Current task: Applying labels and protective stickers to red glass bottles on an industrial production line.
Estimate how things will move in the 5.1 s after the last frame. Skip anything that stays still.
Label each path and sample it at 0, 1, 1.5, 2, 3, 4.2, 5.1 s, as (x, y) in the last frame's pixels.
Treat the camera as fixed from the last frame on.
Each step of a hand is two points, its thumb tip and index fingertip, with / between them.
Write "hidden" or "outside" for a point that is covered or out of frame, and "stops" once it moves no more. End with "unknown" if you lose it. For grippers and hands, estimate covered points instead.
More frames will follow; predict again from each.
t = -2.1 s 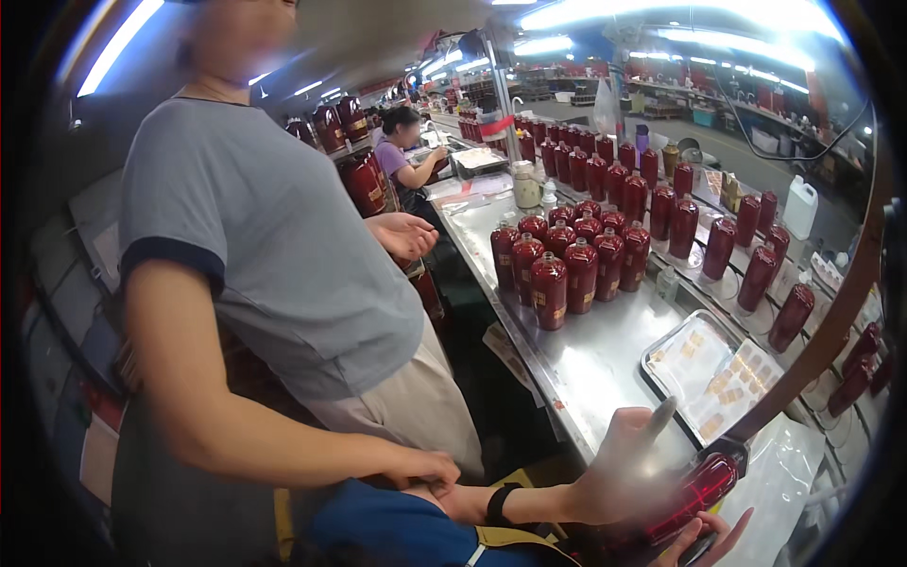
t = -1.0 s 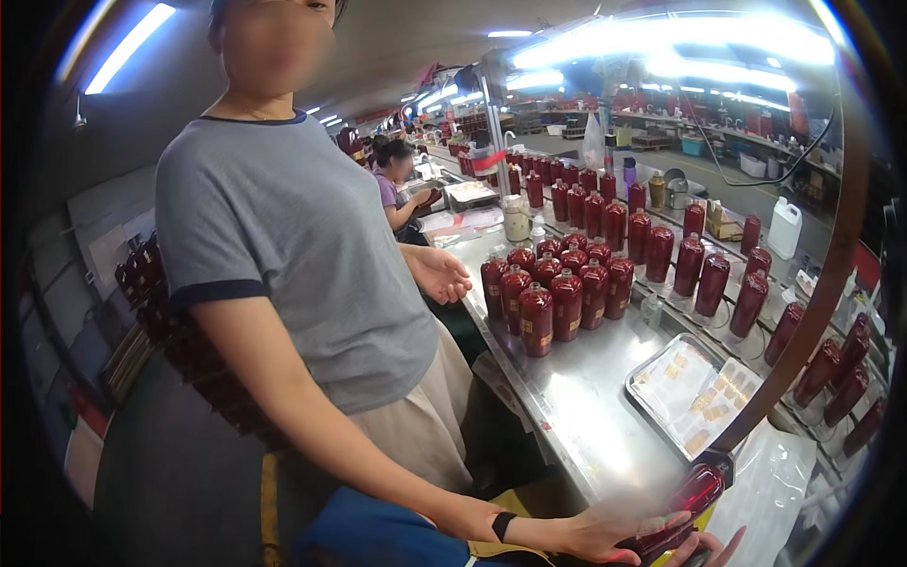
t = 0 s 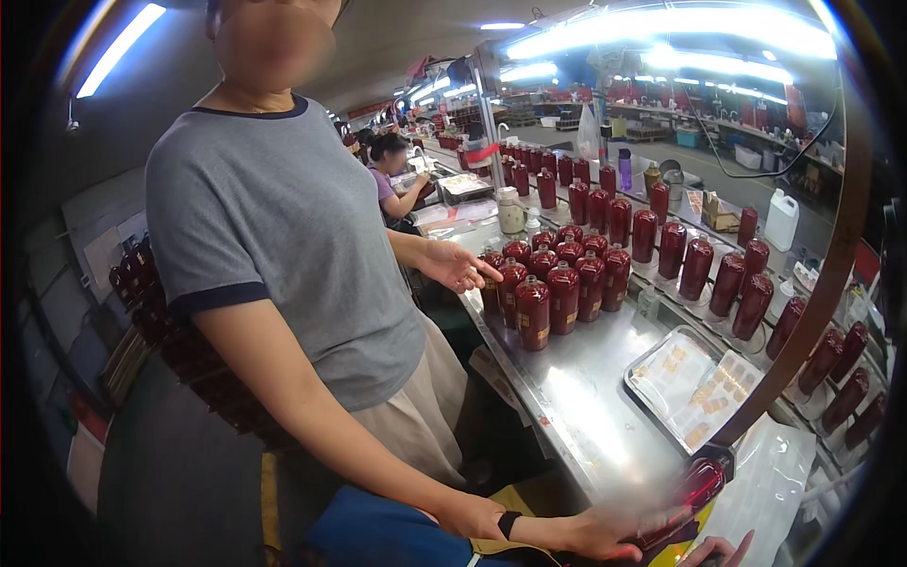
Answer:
dark green scraper card: hidden (751, 494) (691, 547) (654, 547) (726, 500) stops
gold character logo decal: hidden (697, 429) (697, 429) (684, 432) (694, 485) (689, 493) (689, 493)
left hand: (642, 555)/(675, 507) (626, 538)/(677, 486) (669, 447)/(685, 439) (677, 435)/(695, 424) (683, 490)/(693, 444) (674, 510)/(690, 468) (683, 494)/(692, 461)
right hand: (711, 541)/(746, 533) (748, 505)/(762, 477) (656, 537)/(707, 517) (621, 538)/(697, 515) (715, 480)/(724, 473) (708, 476)/(717, 475) (711, 483)/(721, 479)

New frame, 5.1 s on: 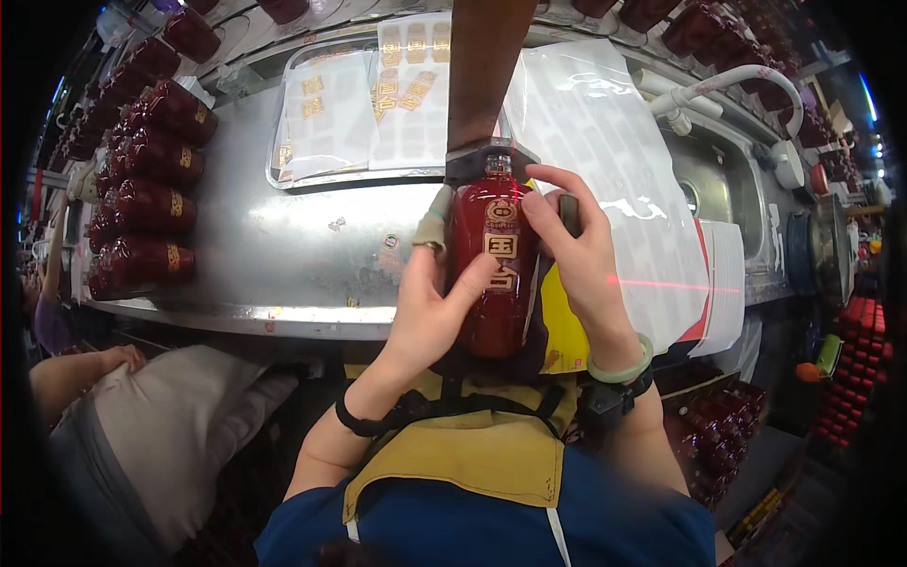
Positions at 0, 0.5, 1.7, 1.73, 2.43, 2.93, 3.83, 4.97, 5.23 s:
dark green scraper card: (568, 213) (562, 244) (579, 207) (578, 212) (568, 223) (568, 222) (519, 195) (567, 253) (548, 179)
left hand: (494, 259)/(456, 193) (481, 232)/(458, 187) (499, 246)/(460, 187) (498, 246)/(461, 188) (492, 240)/(460, 191) (504, 252)/(462, 194) (511, 256)/(467, 196) (499, 266)/(461, 198) (509, 268)/(468, 205)
right hand: (519, 204)/(525, 178) (510, 241)/(533, 189) (522, 206)/(541, 169) (516, 215)/(535, 178) (506, 218)/(524, 186) (507, 217)/(526, 188) (526, 208)/(509, 175) (519, 260)/(535, 200) (570, 180)/(576, 123)

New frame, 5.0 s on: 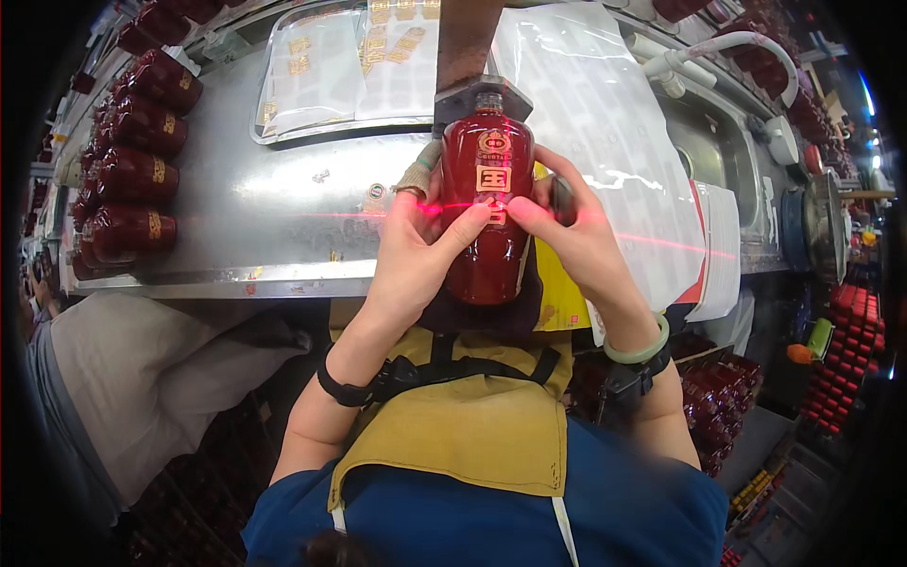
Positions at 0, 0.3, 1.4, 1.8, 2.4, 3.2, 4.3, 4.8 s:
red glass bottle: (488, 206) (486, 205) (473, 209) (473, 209) (481, 196) (466, 179) (485, 209) (486, 208)
dark green scraper card: (561, 198) (541, 114) hidden hidden (726, 328) (646, 272) (489, 167) (626, 127)
gold character logo decal: (493, 179) (492, 177) (478, 176) (478, 176) (462, 138) (453, 114) (488, 192) (492, 188)
left hand: (491, 207)/(451, 143) (502, 209)/(457, 150) (439, 465)/(507, 273) (374, 210)/(381, 134) (480, 283)/(461, 165) (486, 255)/(461, 154) (477, 270)/(419, 144) (509, 285)/(484, 173)
right hand: (511, 203)/(527, 147) (564, 116)/(569, 59) (485, 157)/(463, 136) (534, 122)/(523, 108) (751, 328)/(766, 297) (703, 237)/(715, 208) (512, 150)/(501, 121) (627, 122)/(640, 94)

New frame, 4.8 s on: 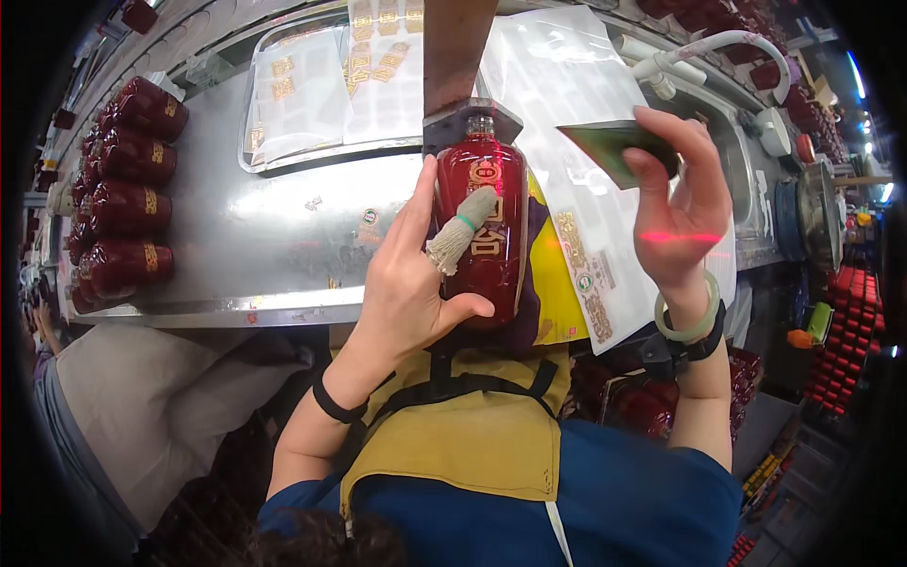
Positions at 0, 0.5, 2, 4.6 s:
red glass bottle: (482, 230) (481, 231) (482, 232) (467, 212)
dark green scraper card: (621, 149) (491, 181) (478, 163) (654, 196)
gold character logo decal: (486, 210) (483, 212) (483, 217) (446, 173)
left hand: (507, 309)/(478, 196) (446, 266)/(426, 173) (356, 144)/(425, 144) (473, 306)/(423, 207)
right hand: (621, 143)/(635, 115) (525, 212)/(501, 192) (502, 197)/(491, 180) (659, 190)/(661, 168)

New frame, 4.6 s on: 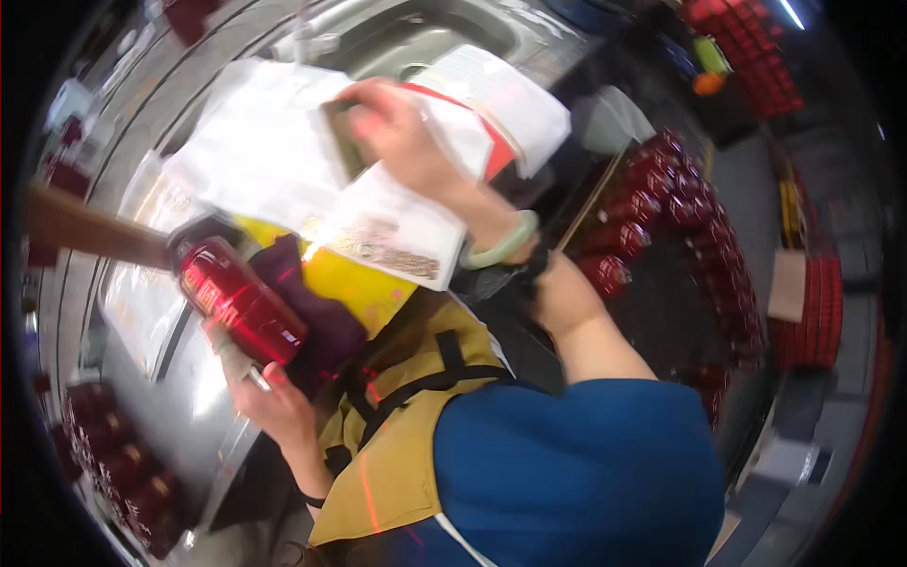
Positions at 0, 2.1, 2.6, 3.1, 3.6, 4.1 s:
dark green scraper card: (344, 136) (397, 73) (395, 123) hidden hidden hidden
gold character logo decal: (207, 289) (219, 302) (217, 294) (217, 292) (223, 295) (233, 277)
gold band decal with round green emblem: (376, 245) (376, 245) (376, 245) (374, 221) (366, 129) (370, 95)
left hand: (269, 360)/(213, 322) (288, 348)/(217, 331) (283, 344)/(222, 325) (286, 342)/(217, 322) (320, 347)/(212, 333) (313, 340)/(226, 324)
right hand: (339, 129)/(329, 112) (382, 64)/(375, 63) (374, 132)/(345, 128) (389, 204)/(355, 196) (353, 100)/(335, 60) (382, 71)/(395, 58)

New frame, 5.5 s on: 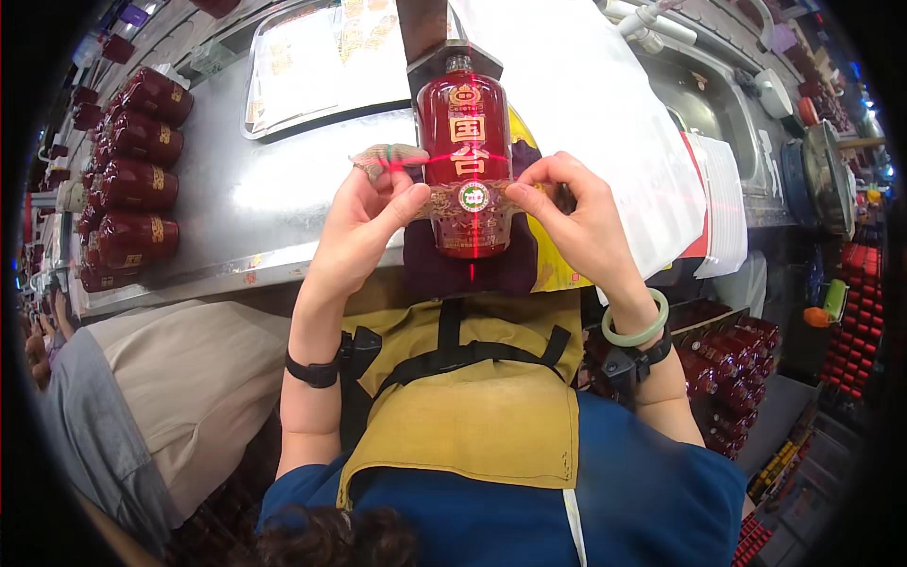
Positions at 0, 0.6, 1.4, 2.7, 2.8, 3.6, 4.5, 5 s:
dark green scraper card: (564, 197) (559, 197) (553, 197) (556, 198) (555, 198) (556, 192) (542, 218) (545, 203)
gold character logo decal: (466, 129) (466, 129) (466, 129) (466, 129) (466, 129) (472, 130) (488, 117) (426, 136)
gold band decal with round green emblem: (473, 198) (473, 198) (472, 196) (471, 195) (471, 196) (469, 195) (484, 186) (436, 199)
left hand: (425, 193)/(425, 163) (427, 202)/(417, 167) (429, 200)/(418, 167) (433, 200)/(420, 167) (434, 201)/(420, 167) (433, 196)/(419, 168) (489, 271)/(444, 190) (469, 246)/(423, 169)
right hand: (510, 193)/(522, 195) (509, 195)/(516, 197) (510, 193)/(515, 195) (507, 193)/(515, 198) (506, 193)/(515, 198) (564, 175)/(554, 154) (481, 245)/(521, 156) (485, 234)/(511, 152)

